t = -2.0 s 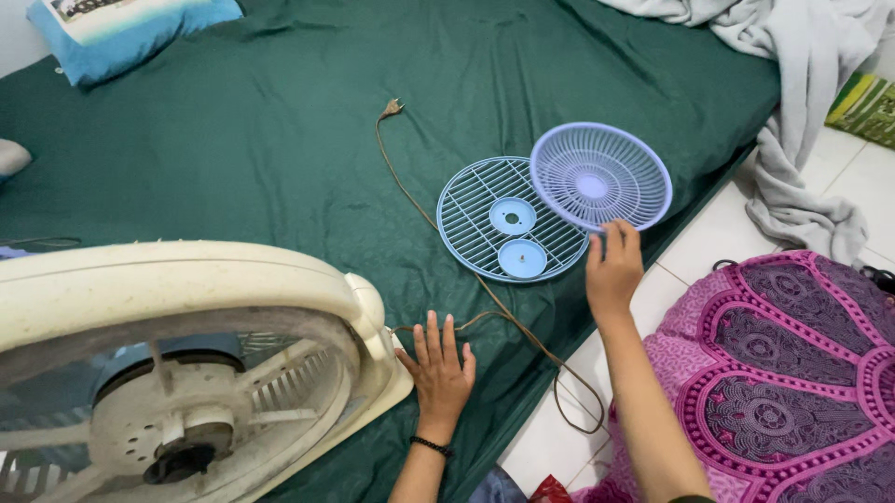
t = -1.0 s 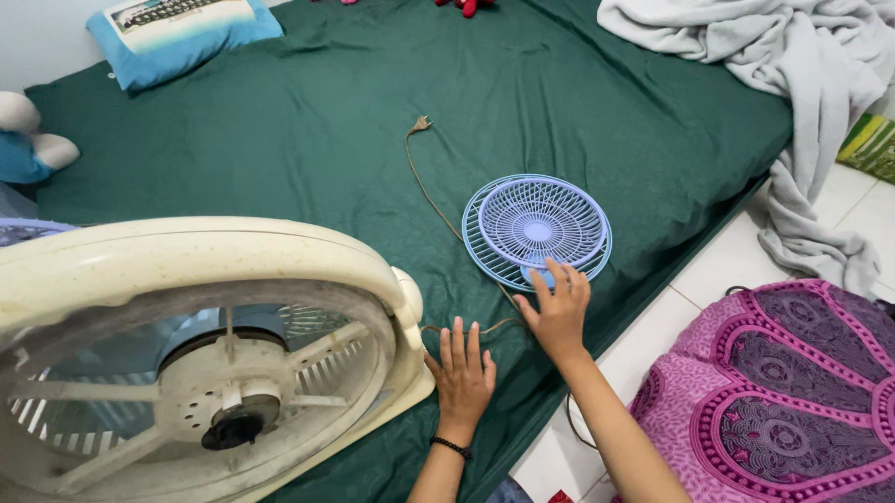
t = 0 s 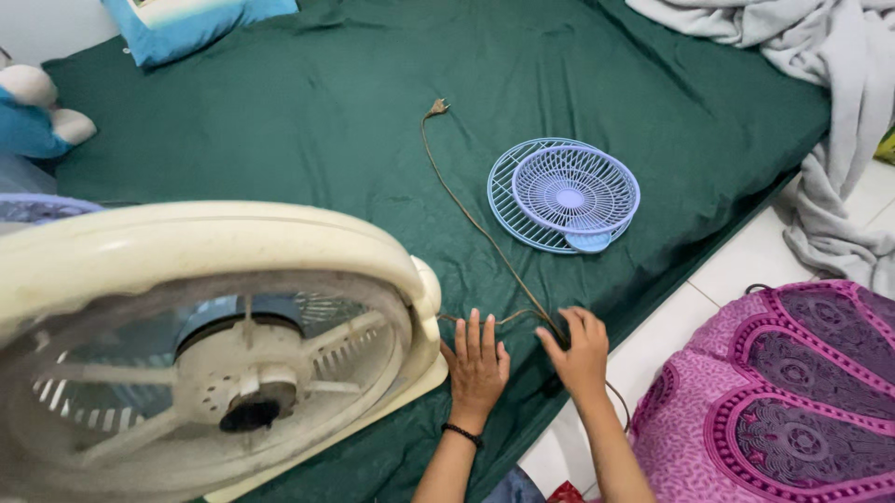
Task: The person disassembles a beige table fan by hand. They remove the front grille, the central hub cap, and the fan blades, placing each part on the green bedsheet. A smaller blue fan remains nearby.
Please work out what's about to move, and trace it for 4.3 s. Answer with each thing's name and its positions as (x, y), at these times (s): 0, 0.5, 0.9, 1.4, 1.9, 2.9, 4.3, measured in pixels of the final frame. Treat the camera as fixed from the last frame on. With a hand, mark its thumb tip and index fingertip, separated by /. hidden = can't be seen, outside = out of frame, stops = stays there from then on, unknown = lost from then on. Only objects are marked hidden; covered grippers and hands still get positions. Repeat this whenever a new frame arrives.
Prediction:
large beige table fan: (235, 361) (235, 361) (235, 361) (235, 361) (235, 361) (249, 372) (249, 346)
brown power cord with plug: (515, 274) (523, 292) (543, 262) (447, 170) (476, 104) (482, 178) (450, 162)
left hand: (500, 344)/(490, 318) (494, 396)/(475, 365) (508, 407)/(499, 375) (483, 400)/(475, 372) (471, 386)/(469, 364) (460, 345)/(431, 327) (432, 371)/(381, 356)
right hand: (541, 332)/(563, 313) (559, 338)/(577, 327) (585, 304)/(587, 300) (475, 183)/(465, 170) (430, 156)/(419, 154) (504, 238)/(506, 216) (486, 301)/(477, 294)

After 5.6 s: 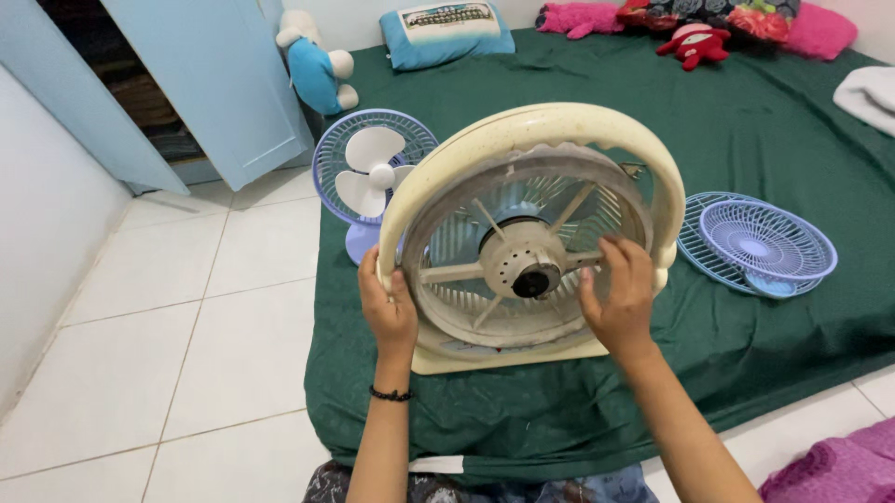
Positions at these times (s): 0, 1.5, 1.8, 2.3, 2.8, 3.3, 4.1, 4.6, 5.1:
left hand: (397, 271)/(376, 247) (406, 276)/(371, 256) (399, 279)/(373, 256) (398, 276)/(375, 256) (413, 274)/(366, 252) (470, 311)/(450, 273) (472, 311)/(456, 265) (547, 300)/(549, 246) (556, 292)/(565, 243)
right hand: (584, 272)/(600, 242) (626, 232)/(658, 200) (620, 222)/(659, 205) (635, 222)/(661, 205) (631, 220)/(668, 198) (580, 310)/(590, 277) (574, 306)/(582, 281) (630, 291)/(633, 260) (637, 287)/(635, 255)

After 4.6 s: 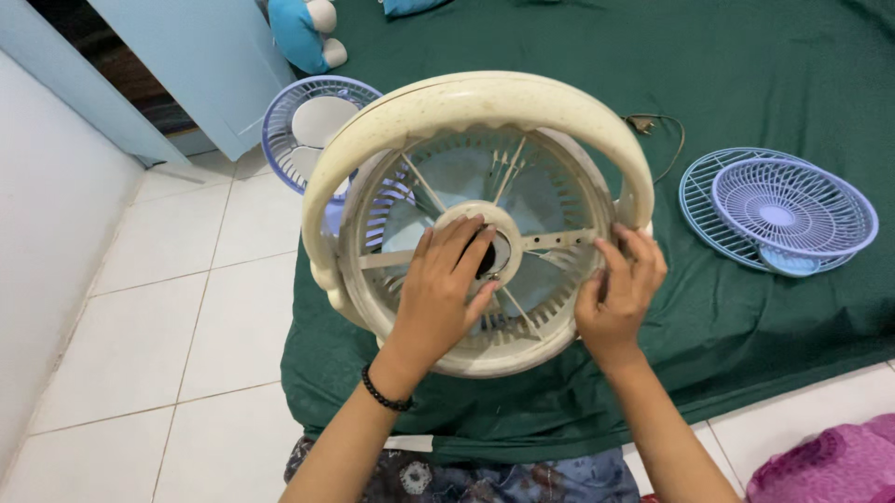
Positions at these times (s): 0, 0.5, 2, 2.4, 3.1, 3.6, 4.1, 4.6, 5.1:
large beige table fan: (478, 235) (487, 230) (479, 244) (476, 240) (478, 237) (467, 254) (466, 237) (461, 230) (454, 229)
left hand: (494, 289)/(491, 229) (506, 280)/(514, 225) (501, 346)/(501, 328) (488, 328)/(490, 321) (497, 291)/(473, 198) (447, 284)/(414, 213) (365, 294)/(368, 265) (368, 299)/(377, 284) (370, 299)/(382, 280)
right hand: (600, 276)/(601, 241) (608, 271)/(603, 235) (601, 266)/(594, 221) (603, 263)/(591, 221) (600, 266)/(588, 224) (531, 304)/(520, 266) (454, 295)/(429, 273) (453, 277)/(429, 210) (433, 302)/(424, 284)

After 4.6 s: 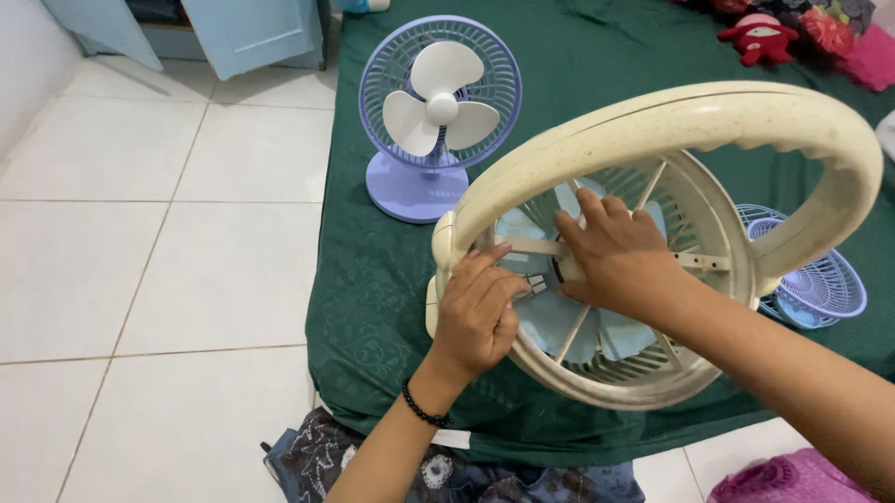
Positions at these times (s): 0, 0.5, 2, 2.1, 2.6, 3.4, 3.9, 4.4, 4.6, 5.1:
large beige table fan: (622, 249) (618, 246) (625, 249) (625, 249) (625, 245) (624, 264) (608, 257) (596, 252) (586, 248) (611, 245)
left hand: (508, 301)/(523, 286) (507, 300)/(521, 283) (502, 307)/(516, 284) (501, 307)/(515, 284) (500, 307)/(514, 285) (496, 324)/(510, 299) (612, 358)/(603, 313) (552, 333)/(538, 297) (547, 323)/(527, 293) (660, 303)/(668, 282)
right hand: (568, 291)/(561, 215) (552, 313)/(548, 293) (535, 289)/(540, 287) (538, 290)/(536, 281) (594, 320)/(566, 295) (701, 292)/(711, 262) (702, 280)/(699, 261) (693, 282)/(701, 272) (680, 282)/(685, 275) (674, 284)/(684, 273)

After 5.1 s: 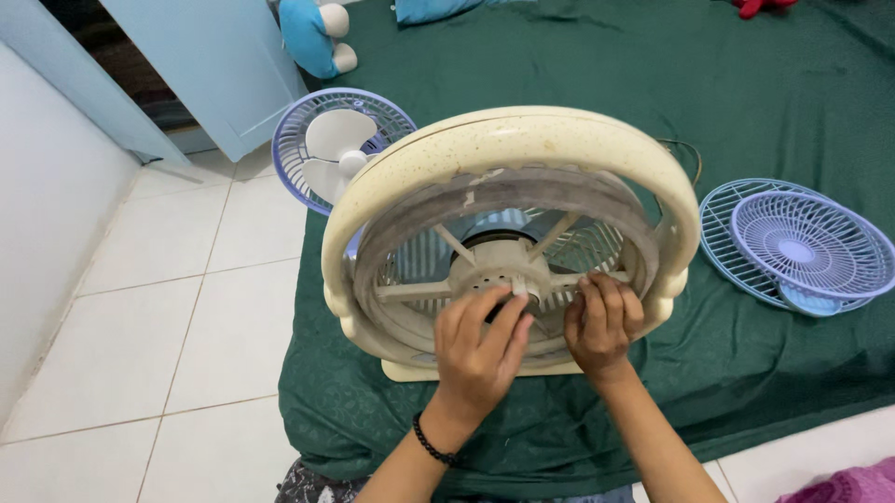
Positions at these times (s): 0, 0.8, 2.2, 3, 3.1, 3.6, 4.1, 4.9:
large beige table fan: (503, 261) (499, 263) (497, 271) (497, 265) (497, 266) (581, 216) (627, 167) (596, 190)
left hand: (524, 320)/(520, 299) (519, 312)/(528, 297) (515, 327)/(528, 311) (363, 319)/(299, 308) (361, 313)/(327, 285) (435, 249)/(420, 230) (489, 194)/(475, 181) (371, 258)/(370, 248)
right hand: (583, 288)/(584, 277) (582, 297)/(582, 279) (655, 206)/(670, 168) (689, 269)/(698, 222) (664, 270)/(675, 232) (744, 225)/(746, 198) (785, 173)/(777, 158) (656, 251)/(682, 233)

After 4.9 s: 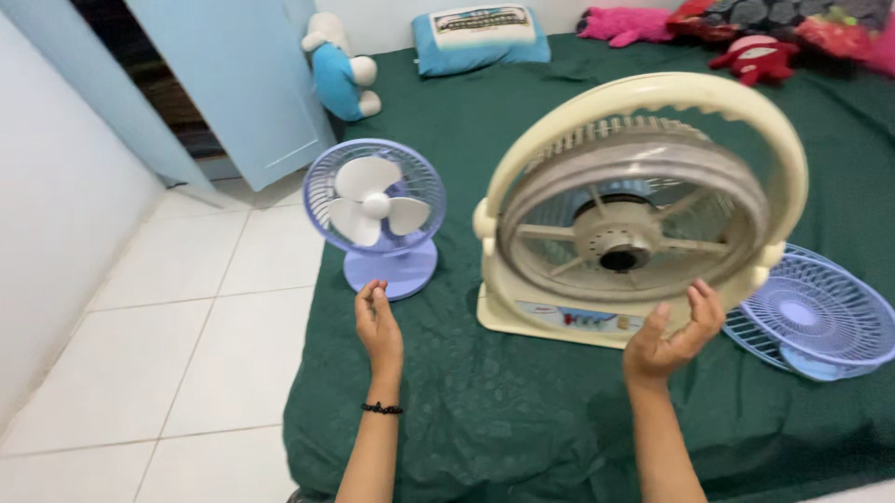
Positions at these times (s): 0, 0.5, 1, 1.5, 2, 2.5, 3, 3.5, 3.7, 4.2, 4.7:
small purple table fan: (376, 207) (376, 207) (377, 220) (377, 225) (366, 281) (382, 351) (446, 345) (380, 355) (422, 352) (433, 373) (437, 371)
left hand: (378, 292)/(377, 281) (317, 295)/(318, 287) (347, 263)/(331, 251) (350, 269)/(337, 255) (330, 326)/(317, 308) (337, 385)/(327, 360) (392, 400)/(376, 373) (375, 407)/(352, 390) (397, 410)/(370, 387) (405, 419)/(385, 394) (424, 439)/(388, 411)
right hand: (665, 304)/(691, 288) (482, 316)/(490, 298) (435, 255)/(445, 231) (432, 255)/(435, 243) (429, 325)/(434, 311) (452, 414)/(457, 398) (511, 393)/(512, 379) (470, 369)/(474, 342) (497, 371)/(501, 348) (504, 379)/(503, 359) (518, 387)/(521, 361)

